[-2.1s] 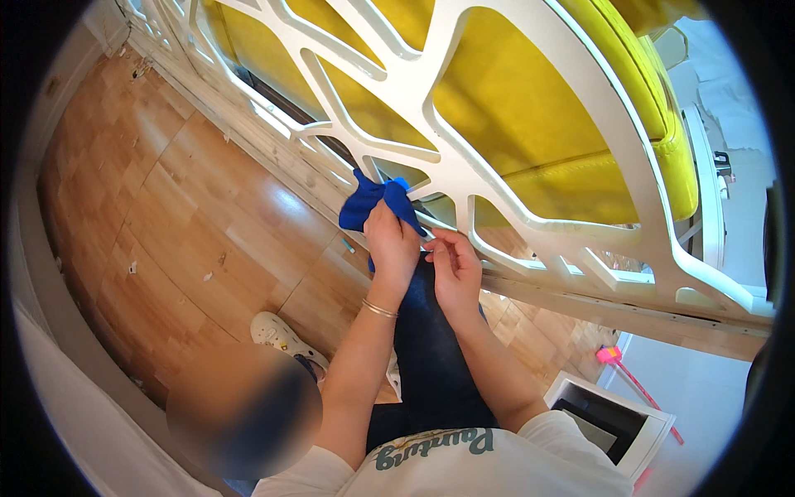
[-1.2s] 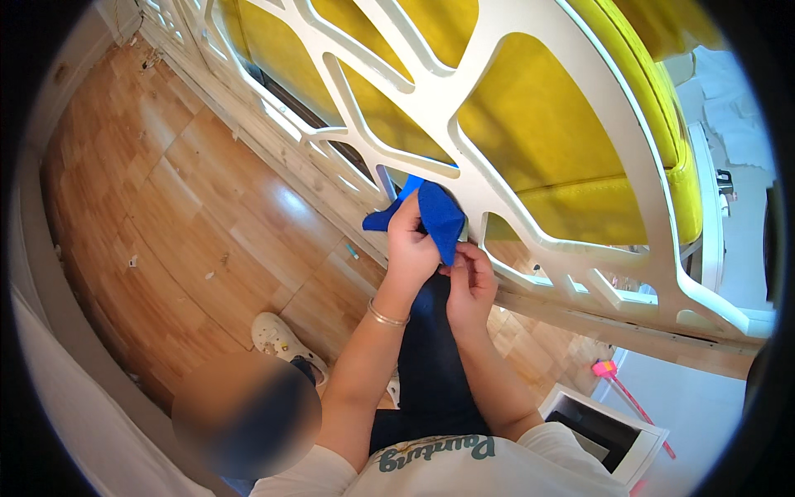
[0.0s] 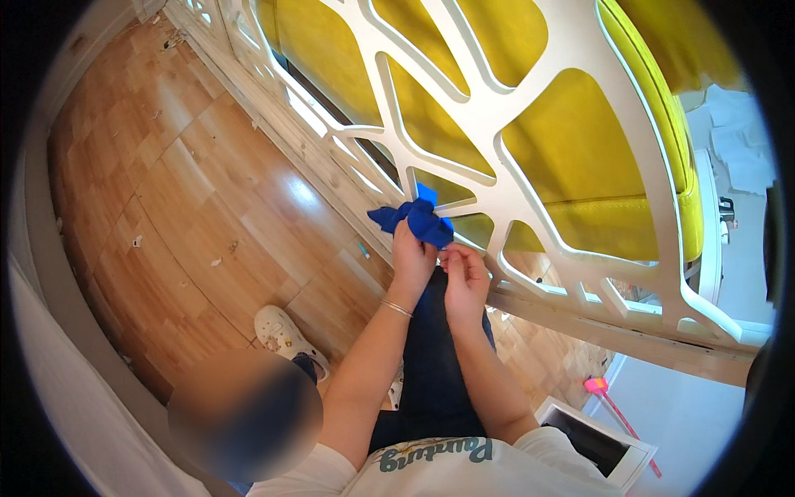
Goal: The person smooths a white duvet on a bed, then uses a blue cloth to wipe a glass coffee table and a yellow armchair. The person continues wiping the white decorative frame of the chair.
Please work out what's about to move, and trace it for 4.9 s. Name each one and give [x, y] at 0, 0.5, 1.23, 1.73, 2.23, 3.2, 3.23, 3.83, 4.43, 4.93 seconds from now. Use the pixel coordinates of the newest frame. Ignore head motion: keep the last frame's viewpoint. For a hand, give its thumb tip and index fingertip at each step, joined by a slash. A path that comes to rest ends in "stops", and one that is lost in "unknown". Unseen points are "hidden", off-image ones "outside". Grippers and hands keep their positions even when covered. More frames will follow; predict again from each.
blue cloth: [420, 217] [366, 185] [373, 168] [353, 163] [352, 169] [352, 165] [356, 164] [332, 182] [359, 193] [356, 185]
left hand: [433, 227]/[432, 211] [414, 203]/[410, 189] [400, 201]/[394, 188] [375, 160]/[370, 153] [374, 174]/[370, 165] [369, 177]/[373, 172] [374, 183]/[376, 177] [372, 162]/[368, 157] [378, 188]/[376, 182] [332, 162]/[340, 156]
right hand: [450, 254]/[446, 246] [423, 233]/[420, 223] [402, 208]/[404, 198] [385, 190]/[394, 174] [381, 154]/[378, 169] [365, 164]/[381, 157] [368, 163]/[383, 155] [367, 163]/[385, 154] [383, 152]/[377, 159] [405, 215]/[385, 210]

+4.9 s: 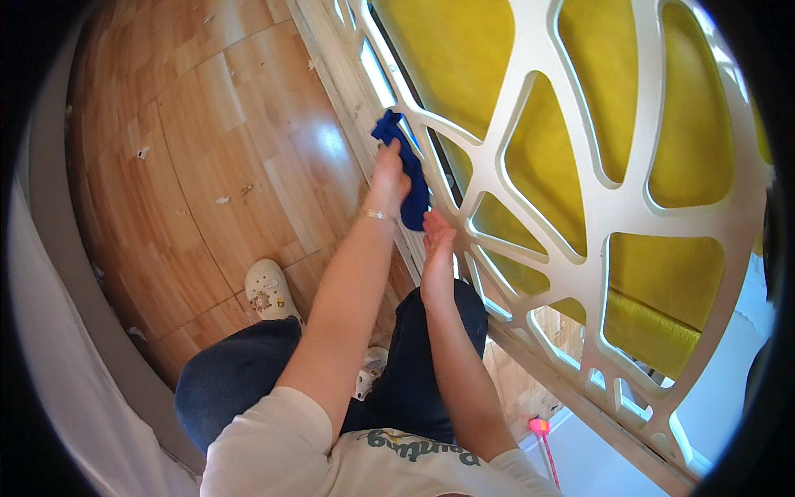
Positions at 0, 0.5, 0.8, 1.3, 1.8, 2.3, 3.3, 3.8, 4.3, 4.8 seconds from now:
blue cloth: [407, 168] [424, 183] [420, 189] [391, 171] [429, 203] [413, 169] [408, 93] [401, 91] [393, 45] [382, 57]
left hand: [392, 135]/[402, 132] [433, 187]/[434, 189] [443, 211]/[443, 192] [428, 200]/[425, 175] [468, 219]/[444, 186] [458, 185]/[453, 164] [437, 131]/[433, 125] [428, 105]/[423, 90] [390, 40]/[392, 29] [417, 75]/[410, 51]
right hand: [455, 225]/[432, 208] [482, 234]/[451, 225] [473, 231]/[447, 222] [455, 235]/[435, 232] [485, 242]/[469, 230] [468, 224]/[462, 207] [414, 172]/[420, 152] [421, 97]/[435, 80] [398, 104]/[414, 86] [404, 85]/[423, 74]

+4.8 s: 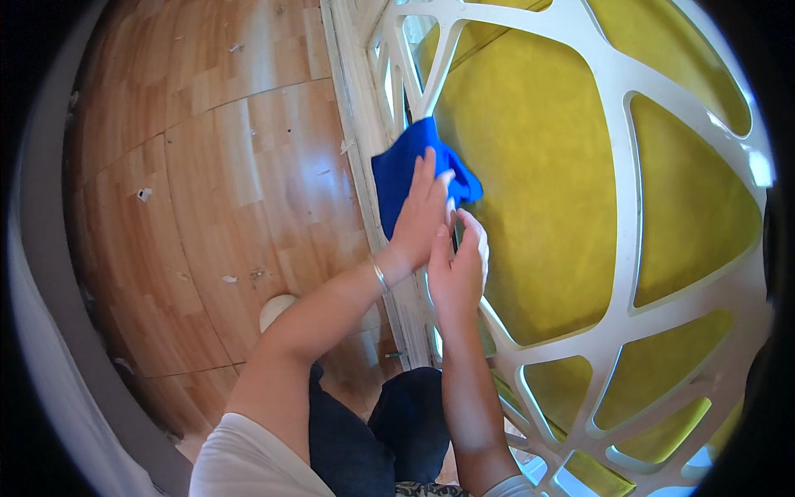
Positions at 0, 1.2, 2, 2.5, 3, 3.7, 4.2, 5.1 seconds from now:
blue cloth: [416, 171] [407, 96] [417, 164] [414, 146] [420, 189] [406, 188] [429, 142] [433, 92]
left hand: [450, 203]/[449, 173] [417, 96]/[406, 80] [424, 179]/[422, 168] [414, 150]/[427, 155] [404, 213]/[404, 198] [393, 181]/[389, 162] [411, 155]/[415, 134] [449, 132]/[457, 104]
right hand: [438, 231]/[459, 214] [424, 200]/[456, 186] [422, 205]/[449, 186] [416, 208]/[458, 186] [415, 210]/[462, 180] [413, 211]/[454, 180] [411, 214]/[449, 182] [408, 216]/[452, 185]

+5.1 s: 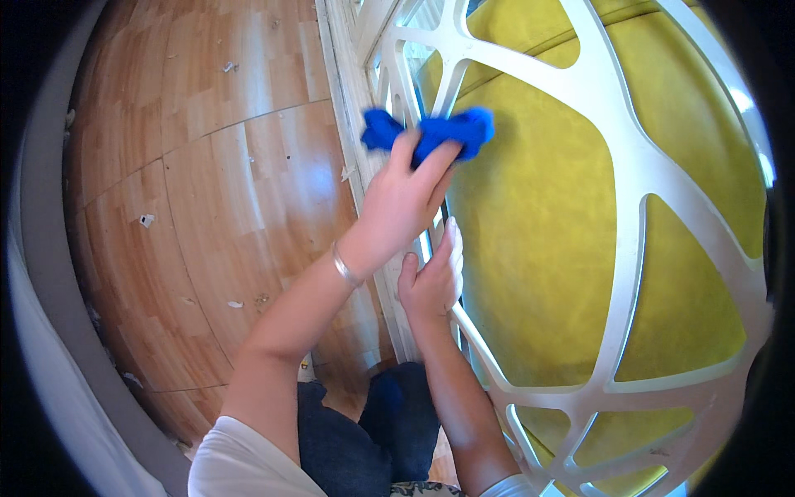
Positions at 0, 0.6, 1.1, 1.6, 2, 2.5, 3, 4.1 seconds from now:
blue cloth: [432, 133] [426, 171] [461, 312] [484, 357] [507, 399] [532, 398] [591, 340] [455, 302]
left hand: [448, 176]/[457, 147] [427, 202]/[434, 182] [456, 332]/[468, 312] [468, 393]/[480, 343] [507, 411]/[527, 362] [529, 408]/[558, 370] [624, 283]/[629, 260] [448, 326]/[459, 312]
right hand: [407, 253]/[452, 221] [425, 262]/[459, 232] [445, 395]/[466, 343] [462, 443]/[513, 421] [516, 467]/[558, 406] [542, 435]/[546, 368] [531, 426]/[542, 358] [470, 455]/[516, 398]

